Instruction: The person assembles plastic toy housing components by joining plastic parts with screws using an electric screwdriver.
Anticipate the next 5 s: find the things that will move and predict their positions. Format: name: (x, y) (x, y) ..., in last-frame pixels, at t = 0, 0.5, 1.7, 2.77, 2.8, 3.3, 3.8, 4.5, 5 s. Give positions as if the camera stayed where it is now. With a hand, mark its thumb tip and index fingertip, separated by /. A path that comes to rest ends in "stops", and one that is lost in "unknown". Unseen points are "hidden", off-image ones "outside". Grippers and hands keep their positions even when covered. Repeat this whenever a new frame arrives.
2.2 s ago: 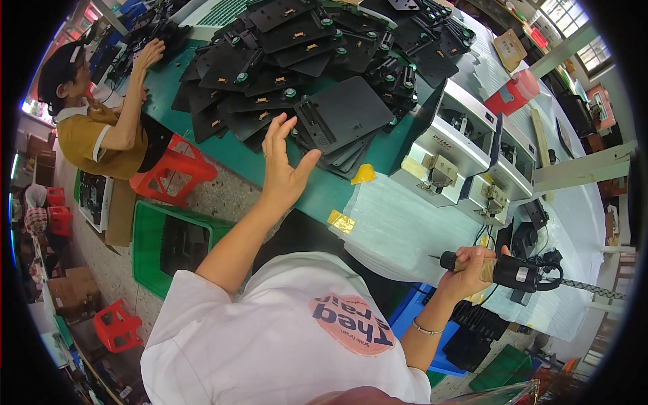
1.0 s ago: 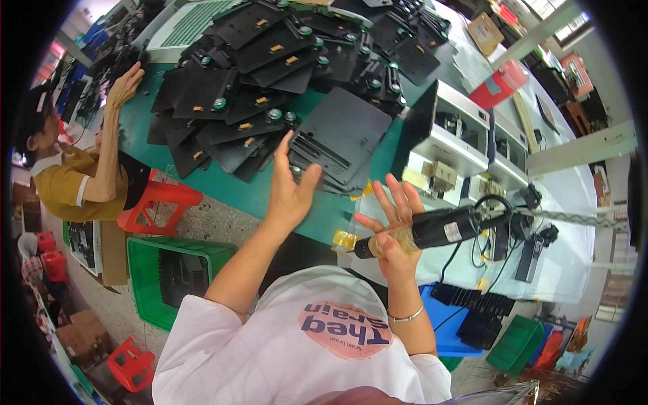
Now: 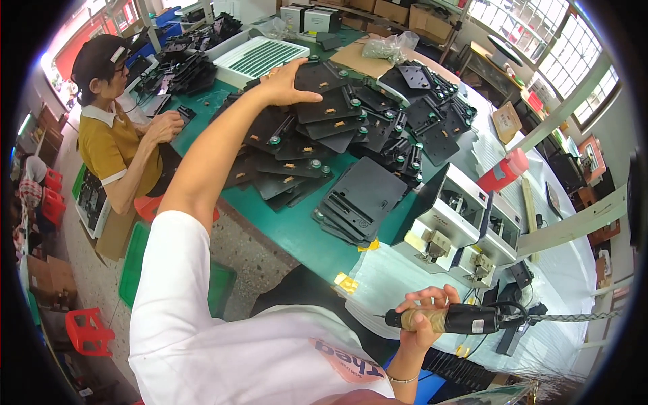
black electric screwdriver with taped grip: (453, 319) (502, 307) (497, 258) (482, 313) (481, 312) (476, 309) (467, 318) (470, 306) (502, 283)
black housing plate with green wheel and copper clip: (319, 77) (316, 76) (389, 295) (387, 279) stops
left hand: (317, 99)/(304, 58) (305, 88)/(297, 51) (356, 322)/(392, 278) (383, 323)/(402, 312) (383, 322)/(402, 311) (385, 318)/(402, 310) (387, 316)/(402, 310) (390, 313)/(402, 309) (383, 320)/(403, 311)
right hand: (419, 314)/(450, 283) (485, 299)/(509, 279) (452, 234)/(482, 223) (461, 294)/(486, 283) (461, 294)/(486, 282) (452, 290)/(479, 279) (431, 292)/(465, 291) (431, 282)/(462, 280) (483, 255)/(518, 252)

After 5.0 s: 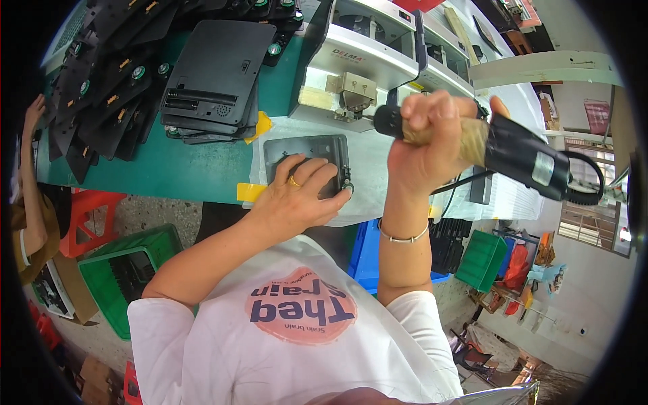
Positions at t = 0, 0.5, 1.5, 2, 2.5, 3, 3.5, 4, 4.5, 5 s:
black electric screwdriver with taped grip: (486, 145) (473, 122) (454, 199) (447, 203) (441, 213) (444, 204) (518, 161) (511, 150) (506, 111) (454, 194)
right hand: (444, 101)/(497, 95) (417, 81)/(472, 70) (404, 180)/(447, 153) (395, 182)/(438, 157) (375, 189)/(427, 167) (390, 182)/(434, 163) (499, 124)/(525, 129) (489, 113)/(517, 115) (471, 88)/(498, 80) (410, 179)/(446, 144)

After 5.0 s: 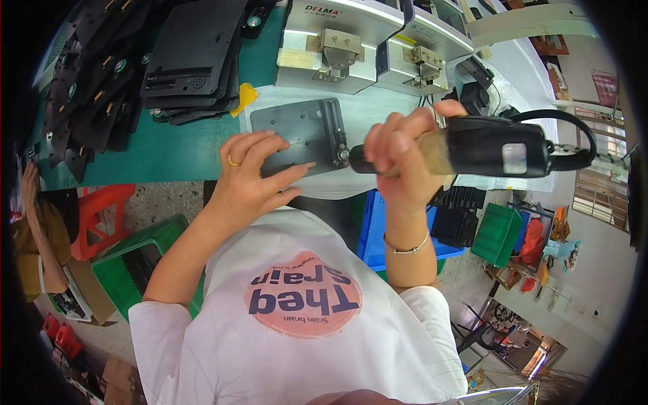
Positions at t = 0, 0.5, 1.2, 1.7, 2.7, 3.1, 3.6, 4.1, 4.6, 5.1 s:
black electric screwdriver with taped grip: (458, 150) (421, 149) (405, 144) (404, 145) (400, 170) (532, 131) (518, 104) (512, 72) (504, 111) (395, 149)
left hand: (289, 194)/(298, 174) (288, 189)/(302, 172) (301, 177)/(299, 166) (303, 177)/(297, 169) (308, 174)/(301, 168) (297, 177)/(294, 168) (294, 178)/(293, 167) (295, 178)/(293, 166) (301, 180)/(296, 148) (305, 181)/(300, 147)
right hand: (404, 135)/(443, 94) (337, 144)/(383, 107) (313, 149)/(363, 87) (321, 137)/(364, 106) (310, 158)/(345, 126) (511, 91)/(542, 100) (487, 65)/(522, 69) (469, 42)/(505, 40) (464, 86)/(497, 58) (315, 145)/(359, 99)

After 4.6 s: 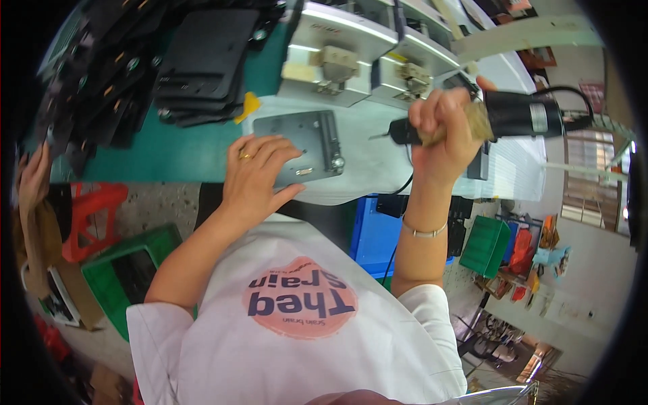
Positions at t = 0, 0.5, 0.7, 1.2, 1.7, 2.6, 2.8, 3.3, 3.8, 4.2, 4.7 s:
black electric screwdriver with taped grip: (484, 118) (387, 153) (382, 156) (375, 157) (367, 162) (448, 175) (444, 165) stops
black housing plate with green wheel and copper clip: (298, 148) (298, 148) (298, 148) (297, 146) (299, 145) (291, 158) (279, 160) (253, 124) outside outside outside
left hand: (297, 187)/(293, 155) (301, 188)/(298, 155) (299, 188)/(298, 155) (301, 187)/(299, 154) (302, 189)/(299, 154) (273, 197)/(286, 174) (252, 174)/(252, 156) (201, 152)/(201, 132) unknown
right hand: (448, 98)/(478, 71) (315, 150)/(356, 109) (314, 152)/(351, 112) (299, 155)/(344, 106) (296, 151)/(336, 116) (416, 155)/(449, 143) (413, 147)/(442, 135) (408, 146)/(437, 133) (413, 150)/(441, 138) stops

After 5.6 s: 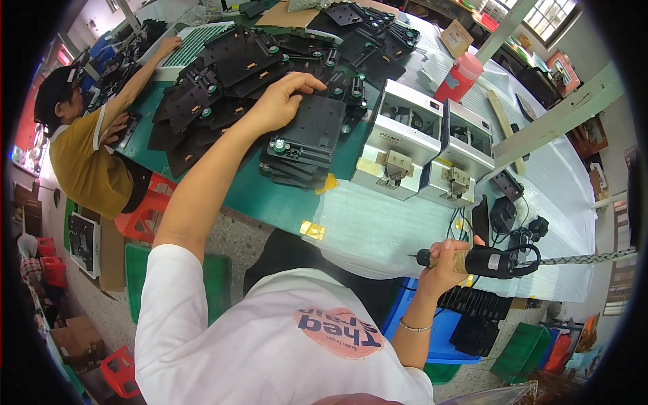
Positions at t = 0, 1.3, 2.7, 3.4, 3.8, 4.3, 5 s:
black electric screwdriver with taped grip: (470, 261) (475, 192) (447, 128) (455, 231) (452, 229) (441, 228) (482, 204)
black housing plate with green wheel and copper clip: (241, 56) (253, 62) (355, 227) (351, 221) stops
left hand: (297, 101)/(320, 89) (243, 87)/(232, 34) (336, 262)/(354, 213) (360, 272)/(377, 253) (360, 270)/(377, 253) (361, 259)/(377, 250) (362, 264)/(378, 252)
right hand: (447, 241)/(475, 234) (432, 164)/(470, 147) (399, 127)/(427, 109) (417, 216)/(450, 193) (412, 213)/(445, 191) (388, 212)/(423, 194) (446, 173)/(488, 163)

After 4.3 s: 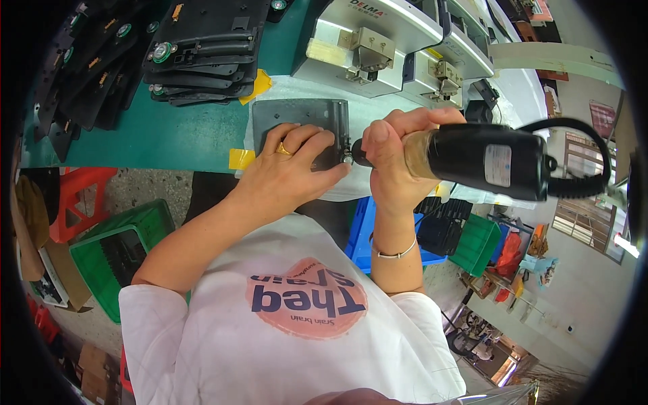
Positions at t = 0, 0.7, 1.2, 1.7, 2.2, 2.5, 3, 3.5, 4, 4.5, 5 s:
black electric screwdriver with taped grip: (456, 155) (518, 137) (502, 93) (504, 66) (508, 78) (507, 80) (511, 90) (507, 89) (511, 100) (507, 80) (489, 176)
right hand: (368, 123)/(426, 100) (477, 81)/(524, 82) (447, 37)/(500, 39) (418, 25)/(476, 3) (444, 32)/(493, 16) (442, 32)/(493, 23) (447, 38)/(499, 30) (453, 39)/(500, 27) (456, 44)/(507, 42) (448, 34)/(495, 20) (445, 155)/(494, 125)

